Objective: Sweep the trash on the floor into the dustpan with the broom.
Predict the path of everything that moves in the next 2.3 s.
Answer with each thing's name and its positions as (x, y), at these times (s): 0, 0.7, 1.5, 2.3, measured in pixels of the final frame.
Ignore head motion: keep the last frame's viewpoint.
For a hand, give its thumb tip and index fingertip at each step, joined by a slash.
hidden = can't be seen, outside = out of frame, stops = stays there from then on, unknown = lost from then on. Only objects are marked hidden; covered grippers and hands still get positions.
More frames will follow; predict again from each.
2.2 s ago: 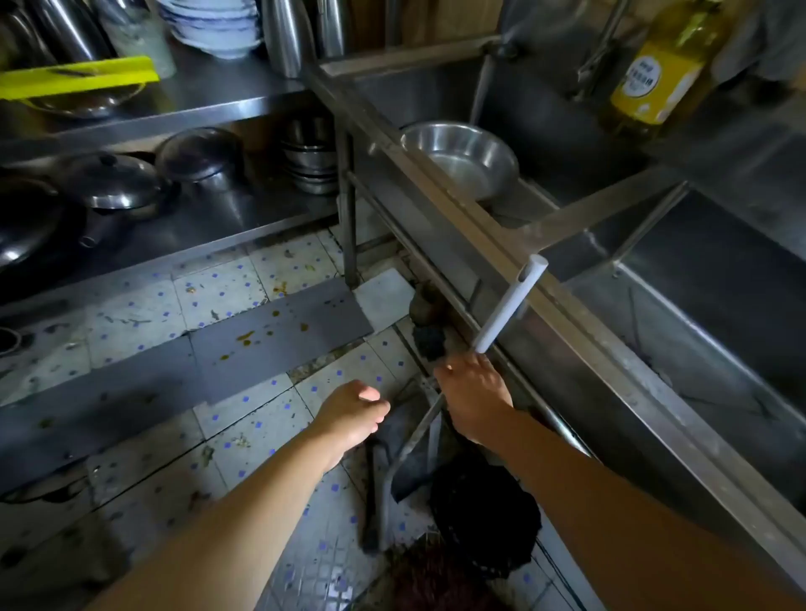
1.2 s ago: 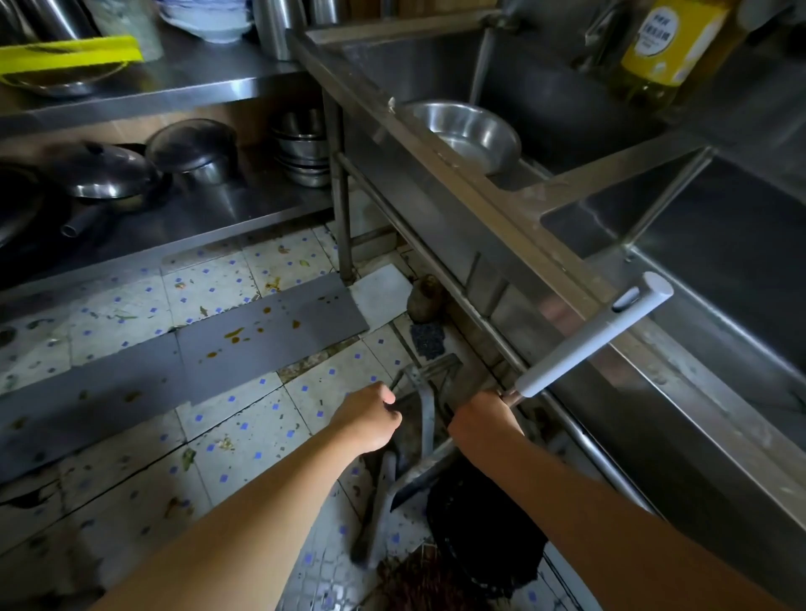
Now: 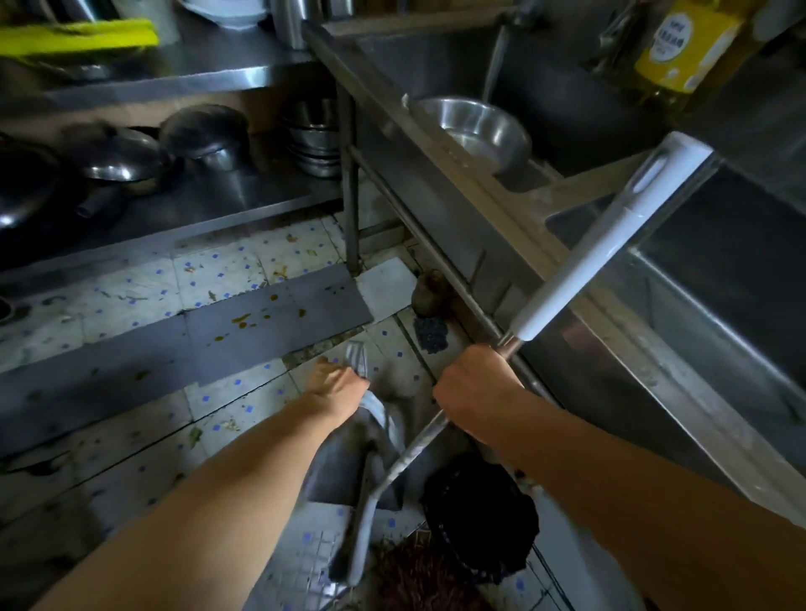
grey long-handled broom: (435, 428) (321, 370) (196, 238) (174, 124)
grey long-handled dustpan: (359, 460) (68, 555) outside outside
left hand: (349, 394)/(355, 384) (106, 421)/(82, 401) (19, 361)/(15, 383) outside
right hand: (454, 389)/(451, 386) (349, 306)/(350, 307) (221, 159)/(230, 164) (195, 61)/(202, 59)

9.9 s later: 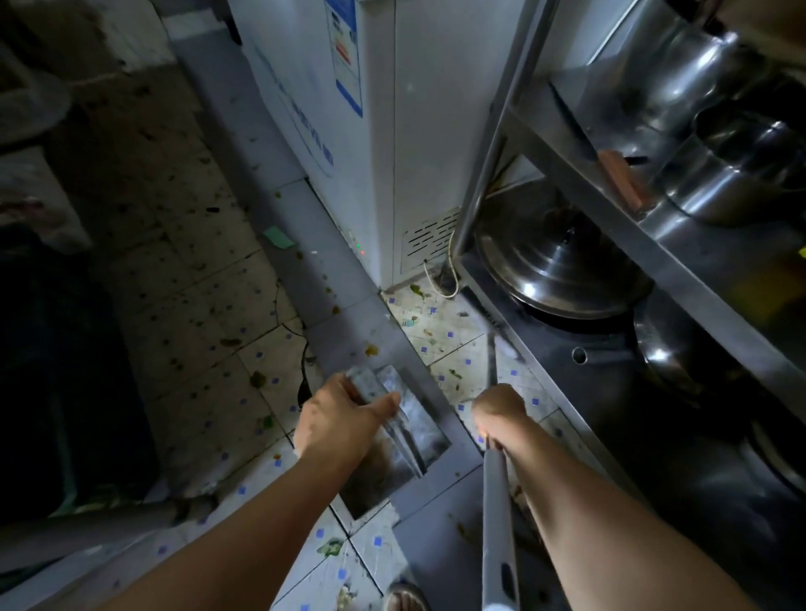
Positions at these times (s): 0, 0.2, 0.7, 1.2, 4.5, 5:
grey long-handled broom: (492, 378) (484, 381) (481, 400) (453, 350) hidden (495, 456)
grey long-handled dustpan: (393, 438) (393, 432) (386, 438) (384, 410) (424, 496) (413, 488)
left hand: (395, 387)/(368, 391) (396, 392)/(369, 399) (379, 385)/(349, 396) (379, 376)/(354, 381) (436, 464)/(396, 473) (421, 452)/(391, 456)
right hand: (478, 403)/(479, 406) (479, 408)/(477, 412) (487, 434)/(491, 428) (451, 375)/(458, 370) unknown

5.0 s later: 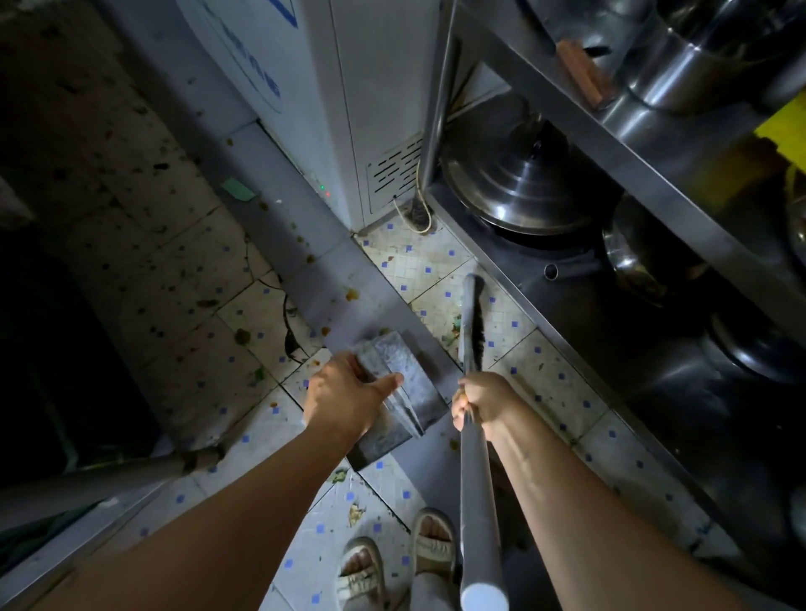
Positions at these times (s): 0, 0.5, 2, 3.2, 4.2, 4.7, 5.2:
grey long-handled broom: (470, 365) (464, 353) (522, 346) (518, 328) (507, 349) (455, 403) (457, 368)
grey long-handled dustpan: (394, 401) (384, 389) (429, 353) (442, 333) (404, 345) (368, 377) (373, 381)
left hand: (398, 369)/(371, 377) (389, 358)/(357, 368) (434, 317)/(410, 327) (446, 276)/(419, 289) (402, 303)/(380, 322) (353, 348)/(334, 358) (360, 348)/(338, 357)
right hand: (460, 390)/(462, 390) (455, 366)/(457, 374) (522, 362)/(526, 365) (525, 344)/(536, 343) (515, 368)/(512, 376) (459, 423)/(455, 423) (456, 384)/(452, 385)

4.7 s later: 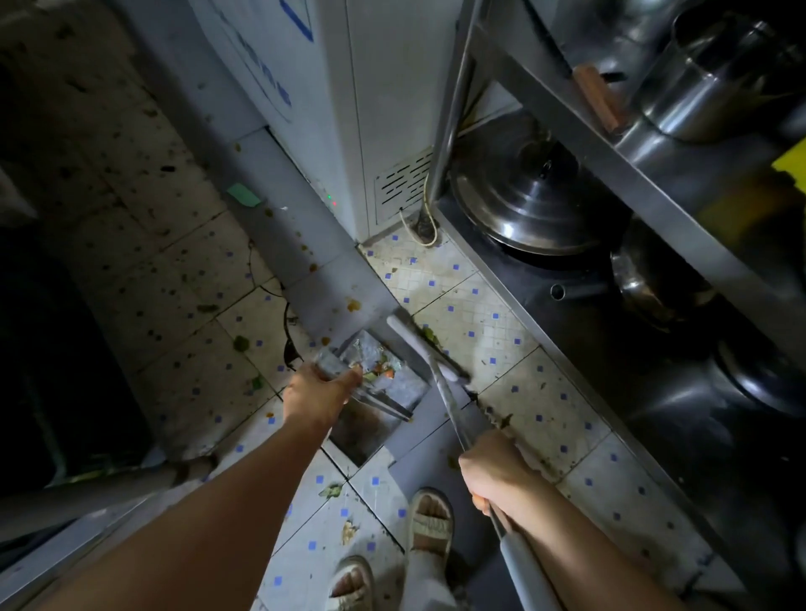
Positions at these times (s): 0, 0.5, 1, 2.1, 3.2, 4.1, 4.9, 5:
grey long-handled broom: (460, 428) (463, 391) (521, 344) (546, 382) (561, 418) (512, 541) outside outside
grey long-handled dustpan: (370, 397) (376, 401) (415, 365) (450, 331) (426, 370) (360, 460) (386, 549) (371, 552)
left hand: (356, 366)/(337, 376) (364, 367)/(341, 375) (408, 324)/(391, 336) (454, 260)/(438, 276) (431, 312)/(401, 330) (339, 416)/(320, 427) (342, 512)/(318, 520) (322, 517)/(300, 526)
right hand: (464, 450)/(459, 449) (462, 408)/(457, 408) (526, 357)/(519, 359) (558, 391)/(552, 391) (566, 441)/(567, 451) (514, 574)/(509, 596) outside outside

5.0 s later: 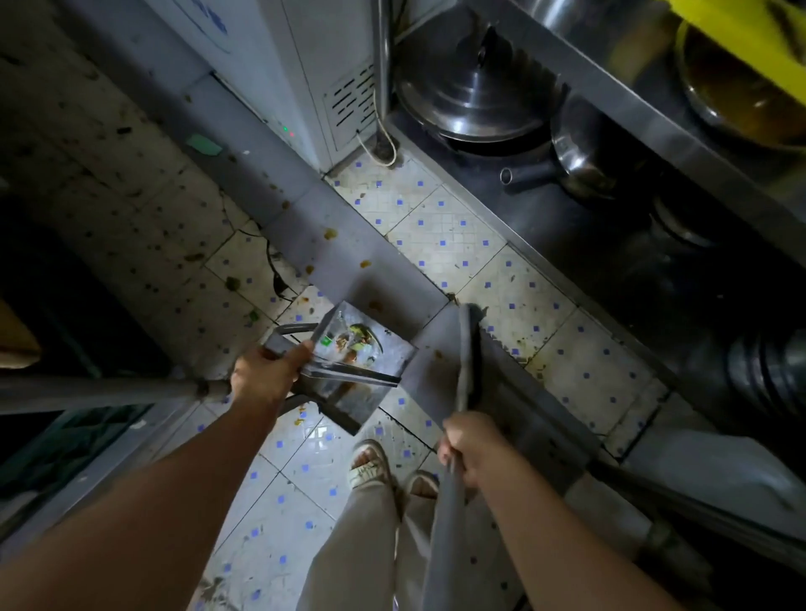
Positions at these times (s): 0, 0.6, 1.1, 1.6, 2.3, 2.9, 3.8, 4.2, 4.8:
grey long-handled broom: (462, 401) (421, 371) (338, 304) (343, 205) (355, 192) (348, 263) (482, 488) (469, 466) (373, 317)
grey long-handled dustpan: (354, 365) (304, 364) (270, 342) (278, 280) (333, 280) (364, 378) (571, 590) (559, 580) (455, 483)
left hand: (310, 341)/(296, 355) (262, 340)/(246, 358) (222, 318)/(208, 342) (235, 268)/(215, 301) (294, 300)/(300, 330) (364, 415)/(375, 444) outside outside (504, 560)/(530, 582)
right hand: (449, 431)/(444, 440) (409, 397)/(408, 400) (340, 326)/(334, 323) (353, 226)/(351, 217) (384, 204)/(391, 197) (374, 260)/(378, 251) (473, 473)/(489, 474) (466, 448)/(477, 451) (376, 306)/(384, 304)

